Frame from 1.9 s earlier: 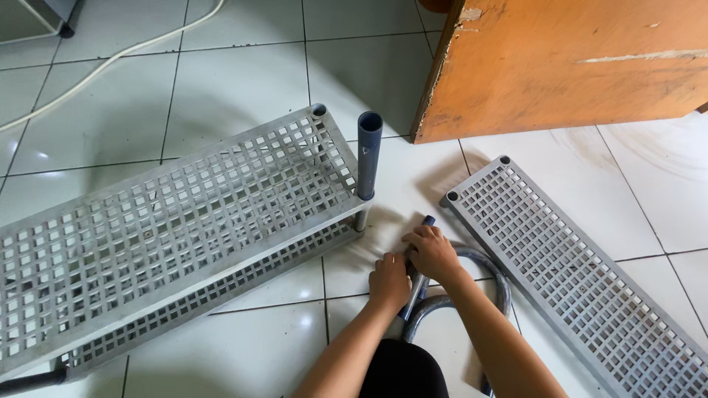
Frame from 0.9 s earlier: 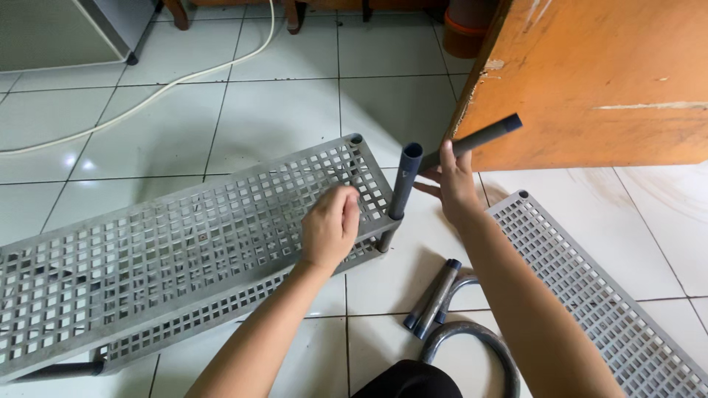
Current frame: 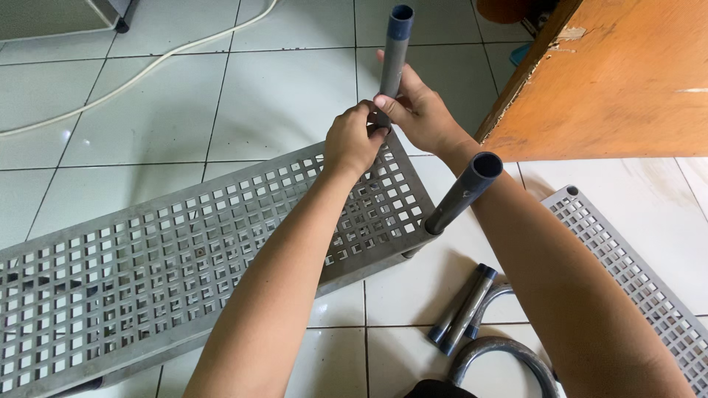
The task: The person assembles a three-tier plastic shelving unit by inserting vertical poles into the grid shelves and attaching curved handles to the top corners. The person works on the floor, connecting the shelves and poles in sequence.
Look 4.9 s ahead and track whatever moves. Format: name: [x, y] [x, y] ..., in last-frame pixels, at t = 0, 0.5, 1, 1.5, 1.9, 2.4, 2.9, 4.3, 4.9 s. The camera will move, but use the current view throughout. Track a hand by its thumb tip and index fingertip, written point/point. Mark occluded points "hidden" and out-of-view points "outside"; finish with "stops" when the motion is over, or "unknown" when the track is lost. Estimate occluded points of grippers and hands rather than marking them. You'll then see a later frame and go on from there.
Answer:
gray pole with blue ends: [468, 310] [468, 310] [468, 310] [472, 296] [452, 325] [277, 375] outside outside outside
left hand: [385, 128]/[376, 114] [384, 131]/[373, 111] [381, 158]/[354, 119] [467, 318]/[460, 284] [437, 331]/[426, 299] [297, 354]/[298, 315] outside outside [116, 343]/[24, 323]
right hand: [378, 100]/[383, 53] [381, 102]/[382, 62] [446, 143]/[453, 108] [472, 269]/[483, 248] [454, 276]/[459, 270] [343, 292]/[329, 278] [66, 287]/[73, 273] outside [180, 312]/[169, 278]

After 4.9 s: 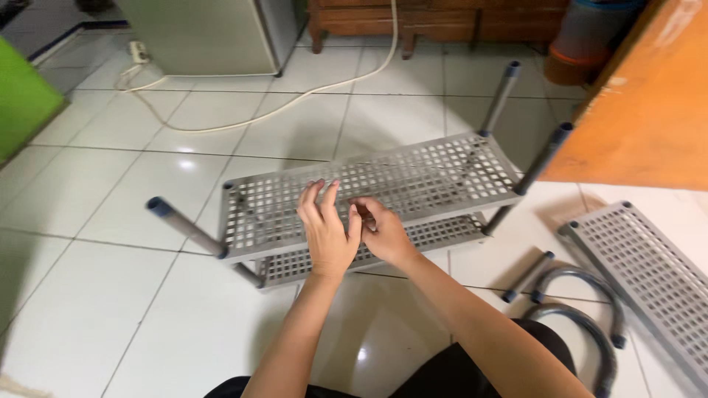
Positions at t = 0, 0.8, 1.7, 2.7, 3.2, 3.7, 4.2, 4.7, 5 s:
gray pole with blue ends: [529, 276] [525, 269] [472, 228] [217, 150] [199, 162] [183, 165] stops
left hand: [354, 207]/[334, 182] [504, 304]/[502, 285] [446, 271]/[450, 251] [248, 205]/[220, 190] [242, 209]/[218, 193] [254, 204]/[230, 186] [424, 192]/[428, 181] [578, 261]/[575, 255] [565, 267]/[553, 265]
right hand: [356, 220]/[352, 201] [518, 284]/[514, 271] [452, 264]/[442, 250] [234, 181]/[231, 163] [233, 185]/[232, 172] [271, 192]/[260, 169] [426, 199]/[426, 182] [579, 269]/[589, 263] [656, 353]/[643, 360]

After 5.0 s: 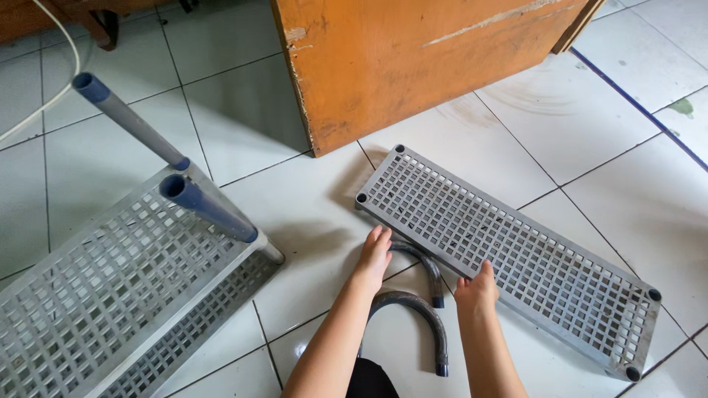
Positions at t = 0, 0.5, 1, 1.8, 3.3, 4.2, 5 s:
gray plastic grid shelf: [503, 254] [522, 257] [625, 336] hidden outside outside outside
left hand: [388, 231]/[383, 226] [390, 237]/[361, 200] [338, 202]/[284, 154] unknown
right hand: [486, 262]/[482, 269] [507, 255]/[504, 257] [576, 222]/[573, 225] outside outside outside outside

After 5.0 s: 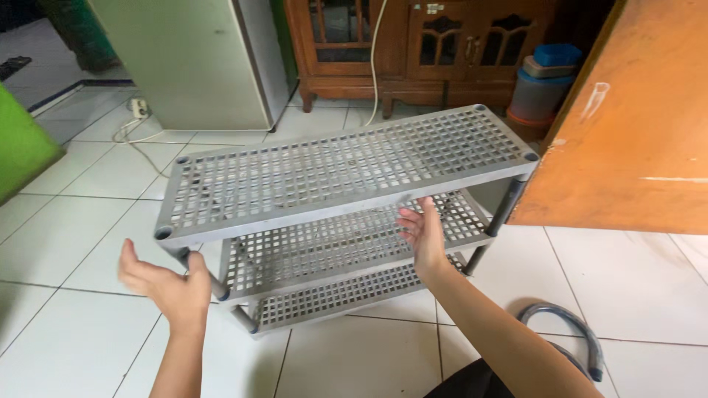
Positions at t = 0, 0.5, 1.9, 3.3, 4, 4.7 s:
gray plastic grid shelf: [348, 171] [325, 178] [336, 181] [379, 169] [357, 172] [357, 172]
left hand: [195, 251]/[132, 239] [409, 214]/[428, 173] [433, 213]/[437, 179] [483, 129]/[461, 134] [415, 116]/[398, 117] [217, 148]/[213, 138]
right hand: [429, 204]/[415, 202] [499, 193]/[512, 174] [523, 201]/[511, 172] [464, 158]/[462, 157] [508, 130]/[505, 119] [277, 145]/[269, 136]

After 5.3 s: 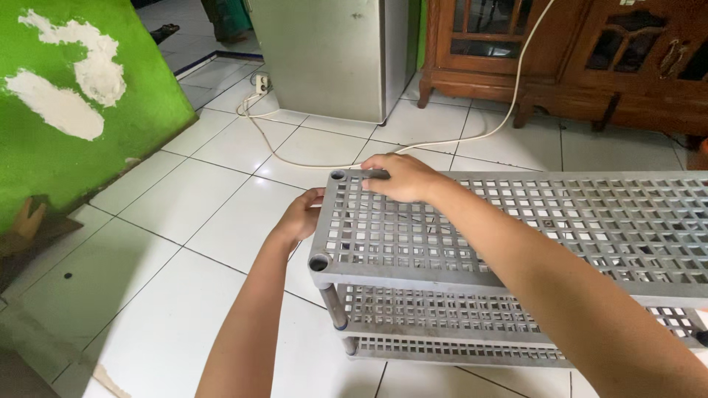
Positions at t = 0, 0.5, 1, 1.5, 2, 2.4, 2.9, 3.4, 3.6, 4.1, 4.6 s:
gray plastic grid shelf: [531, 230] [555, 235] stops
left hand: [326, 212]/[330, 194] [308, 198]/[305, 178] [574, 282]/[580, 266] outside outside outside outside outside outside outside outside
right hand: [365, 187]/[365, 168] [385, 217]/[381, 186] [656, 284]/[657, 269] outside outside outside outside outside outside outside outside

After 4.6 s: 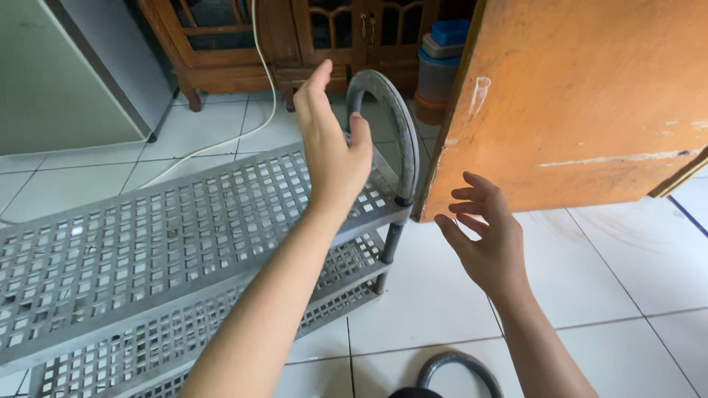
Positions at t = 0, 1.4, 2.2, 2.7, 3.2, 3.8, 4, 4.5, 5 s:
curved gray handle: [457, 357] [409, 292] outside outside outside outside outside outside outside
left hand: [354, 118]/[329, 69] [363, 326]/[361, 306] outside outside outside outside outside outside outside
right hand: [441, 221]/[467, 178] [443, 343]/[457, 321] [34, 247]/[28, 199] outside outside outside outside outside [38, 115]/[61, 92]

